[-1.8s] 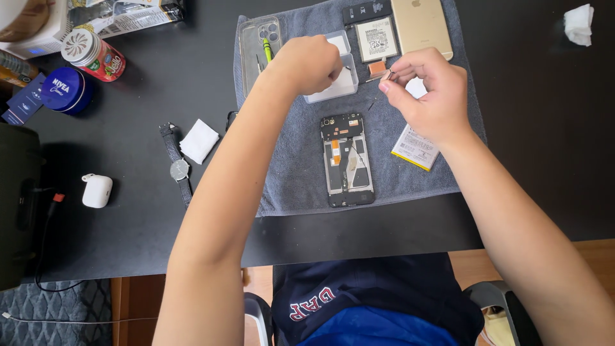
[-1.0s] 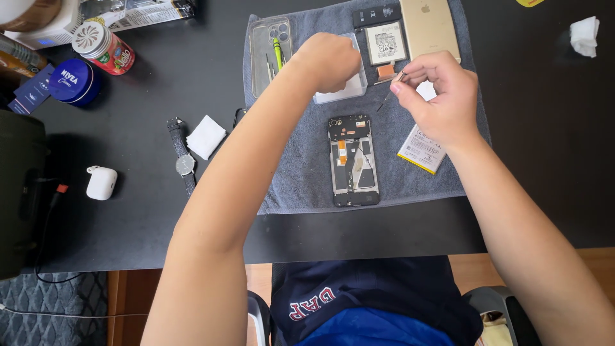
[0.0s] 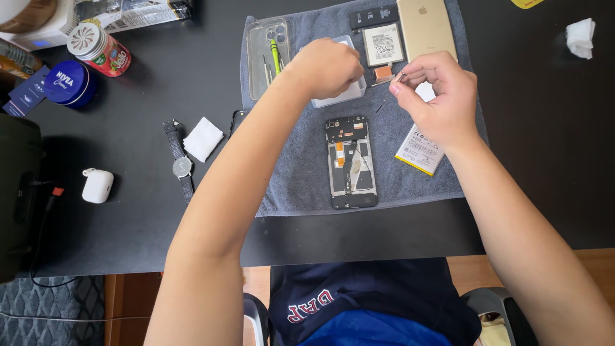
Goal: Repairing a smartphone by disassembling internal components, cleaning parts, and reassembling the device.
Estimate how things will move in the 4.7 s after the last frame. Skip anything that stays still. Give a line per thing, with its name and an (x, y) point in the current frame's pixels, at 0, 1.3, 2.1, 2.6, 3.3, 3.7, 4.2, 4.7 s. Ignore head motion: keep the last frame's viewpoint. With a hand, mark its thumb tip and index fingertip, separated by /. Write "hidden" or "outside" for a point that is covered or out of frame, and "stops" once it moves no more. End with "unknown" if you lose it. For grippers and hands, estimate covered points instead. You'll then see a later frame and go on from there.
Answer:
small silver precision screwdriver: (392, 87) (388, 88) (374, 96) (372, 95) (372, 96) (374, 95) (357, 100) (343, 95)
left hand: (346, 79)/(345, 80) (323, 91)/(322, 89) (337, 118)/(334, 115) (342, 119)/(338, 116) (342, 118)/(341, 114) (343, 122)/(340, 118) (340, 121)/(349, 108) (334, 118)/(337, 105)
right hand: (394, 83)/(407, 74) (389, 85)/(402, 76) (381, 89)/(399, 81) (379, 88)/(398, 83) (379, 87)/(398, 82) (380, 85)/(400, 78) (360, 95)/(369, 87) (346, 93)/(349, 86)

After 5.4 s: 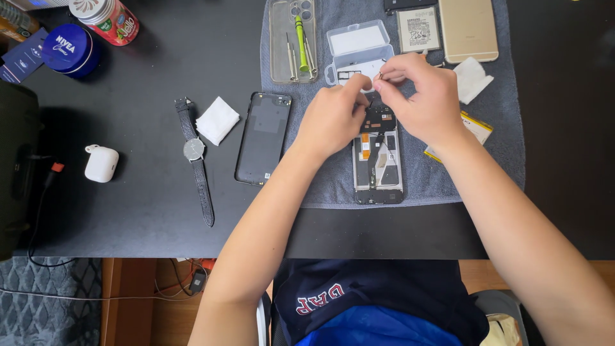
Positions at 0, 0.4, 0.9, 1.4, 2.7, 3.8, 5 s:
small silver precision screwdriver: (378, 86) (374, 89) (373, 89) (373, 92) (375, 91) (374, 91) (442, 59)
left hand: (355, 111)/(367, 90) (345, 106)/(355, 92) (345, 105)/(352, 101) (345, 107)/(353, 101) (344, 107)/(355, 101) (343, 110)/(354, 101) (360, 51)/(360, 55)
right hand: (380, 82)/(384, 73) (379, 84)/(382, 75) (379, 84)/(380, 77) (377, 84)/(379, 76) (376, 87)/(382, 79) (377, 84)/(382, 75) (455, 40)/(464, 40)

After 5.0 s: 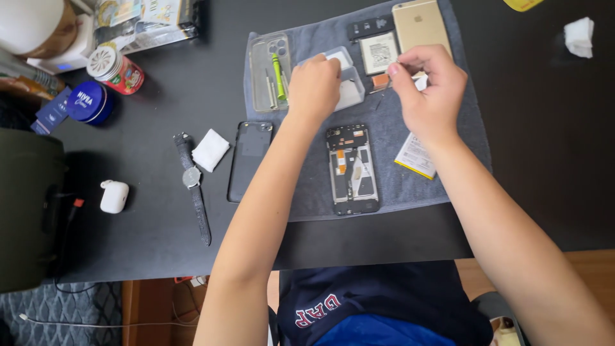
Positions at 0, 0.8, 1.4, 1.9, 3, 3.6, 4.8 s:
small silver precision screwdriver: (386, 80) (390, 85) (393, 80) (395, 77) (390, 84) (375, 95) (356, 106)
left hand: (329, 77)/(330, 80) (327, 81)/(331, 85) (331, 80)/(340, 82) (334, 85)/(338, 84) (323, 89)/(326, 86) (318, 123)/(320, 123) (334, 137)/(333, 127)
right hand: (394, 63)/(401, 62) (396, 62)/(403, 61) (399, 61)/(406, 60) (399, 62)/(407, 60) (396, 64)/(402, 64) (382, 74)/(389, 73) (361, 95)/(366, 92)

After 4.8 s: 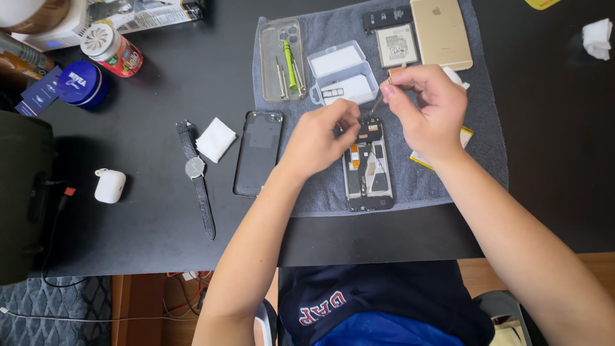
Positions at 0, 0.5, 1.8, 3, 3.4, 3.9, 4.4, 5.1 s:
small silver precision screwdriver: (381, 97) (377, 99) (366, 107) (378, 174) (377, 173) (398, 162) (398, 160) (406, 158)
left hand: (354, 129)/(354, 119) (359, 131)/(357, 117) (354, 135)/(362, 110) (368, 198)/(386, 160) (367, 195)/(386, 160) (374, 197)/(375, 183) (369, 190)/(378, 183) (357, 173)/(364, 162)
right hand: (388, 85)/(394, 82) (383, 88)/(392, 82) (369, 100)/(373, 94) (384, 175)/(382, 171) (384, 172)/(383, 170) (403, 151)/(414, 147) (403, 151)/(414, 145) (412, 145)/(425, 139)

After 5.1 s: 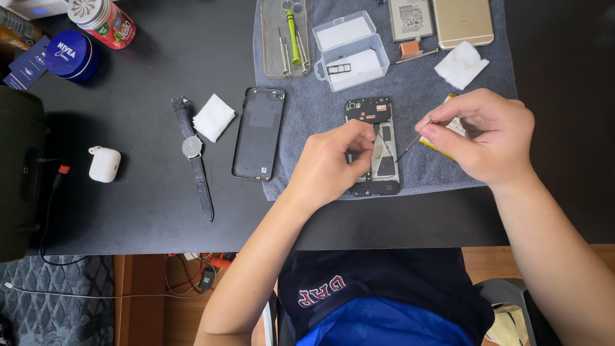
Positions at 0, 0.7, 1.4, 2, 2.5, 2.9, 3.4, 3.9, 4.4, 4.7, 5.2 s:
small silver precision screwdriver: (415, 140) (419, 134) (418, 135) (422, 131) (427, 127) (422, 133) (420, 136) (422, 135) (420, 139) (422, 161) (409, 176)
left hand: (362, 157)/(370, 144) (366, 158)/(376, 154) (382, 154)/(382, 157) (358, 144)/(363, 138) (368, 151)/(376, 149) (383, 161)/(382, 157) (386, 164)/(384, 156) (385, 163)/(385, 156) (386, 168)/(387, 158) (396, 188)/(402, 168) (393, 195)/(403, 186)
right hand: (422, 127)/(438, 120) (433, 117)/(450, 113) (433, 120)/(448, 115) (439, 116)/(455, 113) (442, 111)/(461, 108) (438, 120)/(459, 115) (435, 121)/(455, 115) (436, 121)/(455, 116) (430, 123)/(447, 119) (426, 156)/(439, 150) (415, 172)/(416, 173)

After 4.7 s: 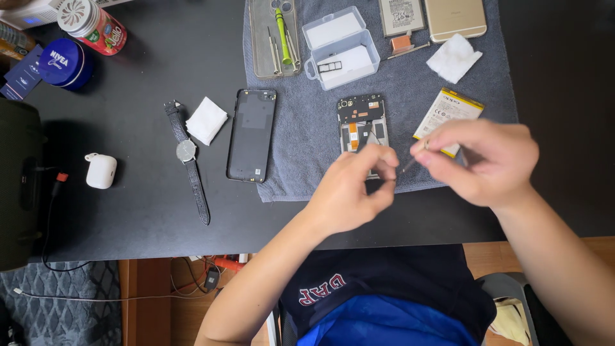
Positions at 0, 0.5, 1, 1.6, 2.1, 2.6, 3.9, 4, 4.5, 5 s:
small silver precision screwdriver: (414, 159) (402, 174) (399, 177) (391, 163) (394, 163) (402, 165) stops
left hand: (389, 187)/(394, 166) (388, 193)/(397, 183) (384, 191)/(395, 176) (374, 185)/(378, 171) (377, 181)/(379, 167) (379, 181)/(381, 166) stops
right hand: (418, 153)/(431, 147) (408, 169)/(409, 171) (405, 170)/(405, 175) (401, 157)/(394, 160) (405, 161)/(406, 162) (400, 168)/(412, 165) (402, 159)/(407, 158) (399, 156)/(409, 155) (396, 164)/(410, 156) (401, 156)/(410, 155)

